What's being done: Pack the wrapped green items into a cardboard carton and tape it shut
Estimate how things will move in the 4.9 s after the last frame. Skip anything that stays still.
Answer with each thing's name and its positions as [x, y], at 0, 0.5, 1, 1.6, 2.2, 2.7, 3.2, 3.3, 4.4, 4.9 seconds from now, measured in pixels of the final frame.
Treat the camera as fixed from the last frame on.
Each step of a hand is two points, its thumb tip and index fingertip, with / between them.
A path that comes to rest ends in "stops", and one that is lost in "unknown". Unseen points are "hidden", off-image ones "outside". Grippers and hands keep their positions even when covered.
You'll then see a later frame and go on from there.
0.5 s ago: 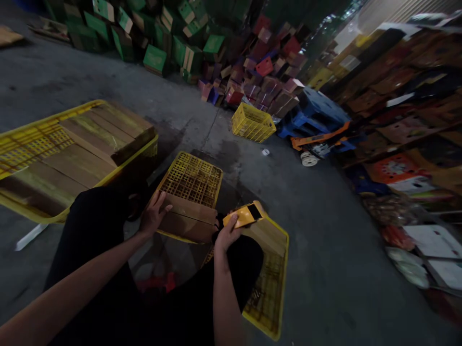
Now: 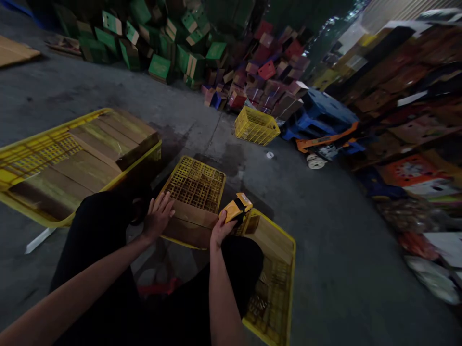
yellow tape dispenser: [235, 210] [237, 209] [240, 226] [229, 207] [219, 200] [211, 200] [187, 205] [187, 204] hidden hidden
left hand: [173, 210]/[177, 199] [192, 215]/[197, 210] [193, 213]/[198, 207] [194, 211]/[199, 205] [176, 212]/[178, 201] [171, 212]/[175, 205] [169, 210]/[175, 205] [170, 207]/[174, 205] [151, 194]/[163, 193] [151, 190]/[153, 195]
right hand: [226, 211]/[229, 214] [227, 211]/[229, 214] [226, 228]/[230, 229] [215, 214]/[222, 216] [205, 209]/[213, 212] [205, 208]/[211, 208] [188, 206]/[191, 215] [190, 205]/[193, 216] unknown

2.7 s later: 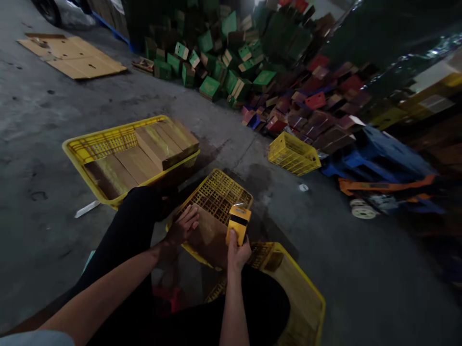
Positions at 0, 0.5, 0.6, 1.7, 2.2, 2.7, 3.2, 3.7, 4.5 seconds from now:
yellow tape dispenser: [238, 223] [215, 222] [216, 221] hidden hidden [210, 222] [204, 220] [198, 217] [199, 218]
left hand: [196, 223]/[201, 217] [195, 220]/[201, 217] [197, 217]/[200, 217] [186, 201]/[193, 202] [189, 199]/[187, 203] [187, 199]/[185, 200] [178, 200]/[180, 202] [178, 202]/[178, 204] [185, 211]/[183, 208]
right hand: [232, 229]/[236, 231] [217, 224]/[216, 232] [219, 222]/[218, 235] unknown

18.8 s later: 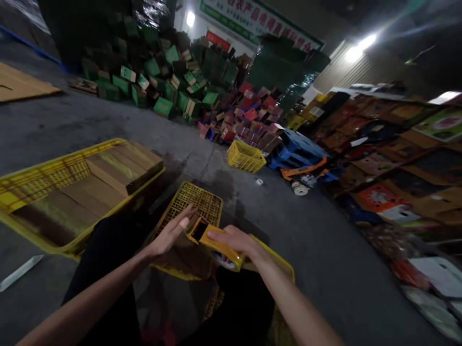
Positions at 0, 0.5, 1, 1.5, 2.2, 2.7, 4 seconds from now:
yellow tape dispenser: [214, 244] [212, 240] [221, 248] [224, 250] [231, 258] [229, 261] [231, 272]
brown cardboard carton: [184, 246] [182, 245] [184, 245] [190, 243] [191, 241] [191, 247] [200, 245]
left hand: [186, 219]/[191, 207] [191, 243]/[193, 213] [189, 243]/[193, 213] [196, 272]/[206, 226] [191, 261]/[206, 231] [196, 264]/[212, 235] [203, 278]/[222, 241]
right hand: [210, 233]/[218, 246] [205, 229]/[212, 243] [217, 238]/[223, 252] [218, 241]/[226, 255] [225, 249]/[233, 264] [226, 252]/[232, 265] [232, 264]/[234, 272]

